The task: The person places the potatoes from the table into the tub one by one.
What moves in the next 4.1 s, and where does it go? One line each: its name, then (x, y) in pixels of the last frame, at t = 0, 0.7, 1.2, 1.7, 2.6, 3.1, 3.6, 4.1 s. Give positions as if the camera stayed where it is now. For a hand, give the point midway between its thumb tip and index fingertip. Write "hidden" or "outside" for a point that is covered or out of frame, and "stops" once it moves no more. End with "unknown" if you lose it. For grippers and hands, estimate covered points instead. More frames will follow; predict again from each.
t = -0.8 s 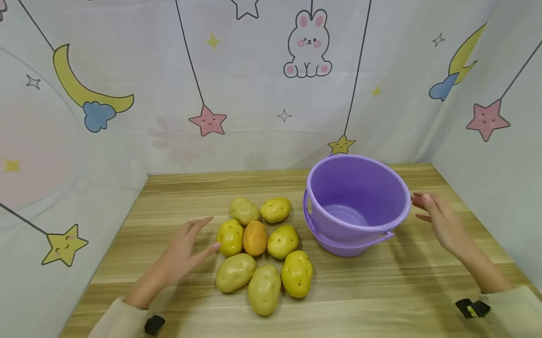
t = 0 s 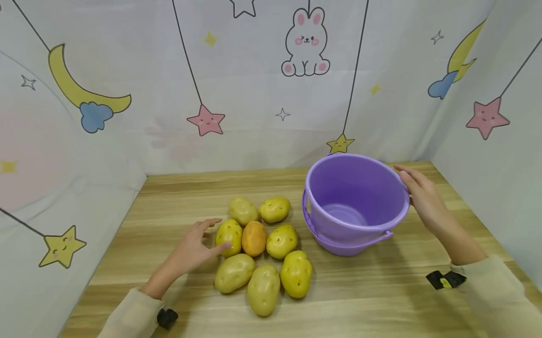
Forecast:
yellow spotted potato: (229, 237) (229, 237) (229, 236) (230, 236) (228, 235) (228, 229) (235, 222) (248, 211)
left hand: (223, 230) (227, 228) (231, 228) (231, 229) (230, 229) (230, 224) (238, 216) (250, 206)
right hand: (392, 168) (381, 164) stops

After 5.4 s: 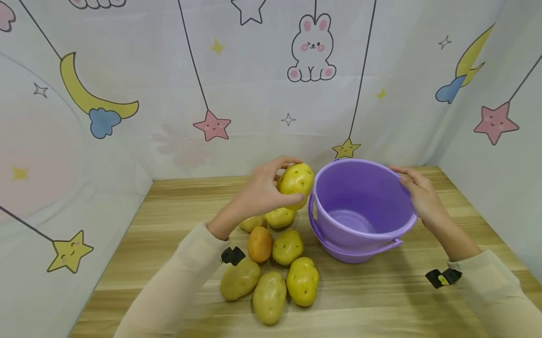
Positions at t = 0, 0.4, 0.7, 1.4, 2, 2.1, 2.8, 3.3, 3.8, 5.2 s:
yellow spotted potato: (296, 184) (320, 181) (338, 181) (348, 189) (340, 219) stops
left hand: (298, 179) (323, 176) (340, 179) (349, 190) (348, 194) (347, 194) (337, 191) (317, 185) (300, 178) (255, 200)

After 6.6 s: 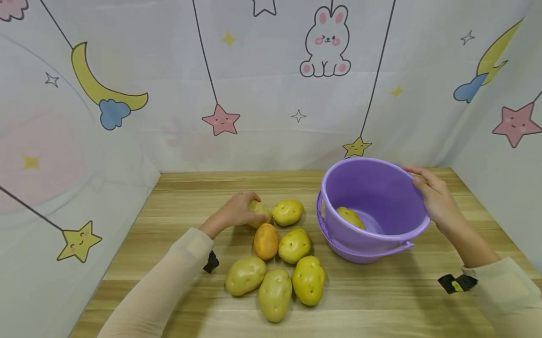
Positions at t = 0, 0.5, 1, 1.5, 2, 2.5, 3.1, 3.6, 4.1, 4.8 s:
pale tan potato: (258, 212) (256, 210) (256, 201) (259, 192) (280, 180) (302, 175) (324, 176) (344, 186) (357, 195) (353, 200)
left hand: (259, 208) (256, 204) (256, 193) (260, 185) (280, 174) (302, 168) (325, 170) (346, 179) (360, 191) (355, 193)

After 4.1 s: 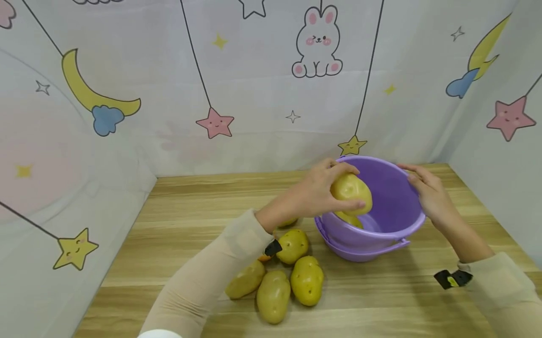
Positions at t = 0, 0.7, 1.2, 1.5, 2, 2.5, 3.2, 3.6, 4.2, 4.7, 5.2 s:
pale tan potato: (351, 194) (348, 199) (370, 233) stops
yellow oval potato: (289, 223) (289, 223) (289, 223) (289, 223) (289, 223) (289, 223) (289, 223) (289, 223) (270, 215) (267, 218) (261, 217)
left hand: (354, 190) (349, 192) (338, 188) (329, 184) (311, 178) (301, 187) (292, 203) (289, 206) (286, 211) stops

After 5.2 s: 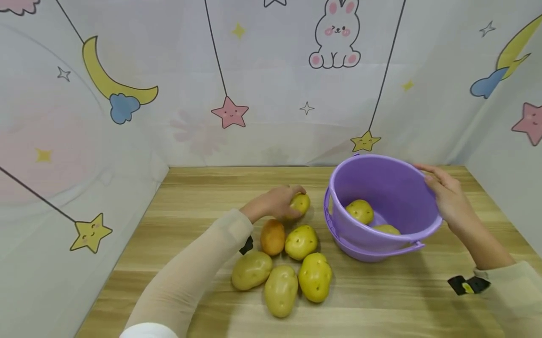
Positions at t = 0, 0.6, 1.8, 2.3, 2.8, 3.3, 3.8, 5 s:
yellow oval potato: (298, 206) (297, 195) (307, 166) (317, 159) (330, 161) (349, 166) (365, 173) (374, 211)
left hand: (298, 202) (298, 193) (307, 165) (318, 158) (332, 158) (349, 164) (366, 172) (376, 184)

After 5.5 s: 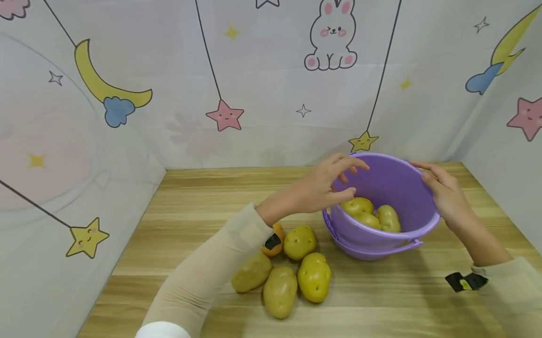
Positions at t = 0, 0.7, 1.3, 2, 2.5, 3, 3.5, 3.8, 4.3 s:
left hand: (355, 180) (332, 180) (312, 187) (299, 205) (288, 216) (280, 226) (277, 234) stops

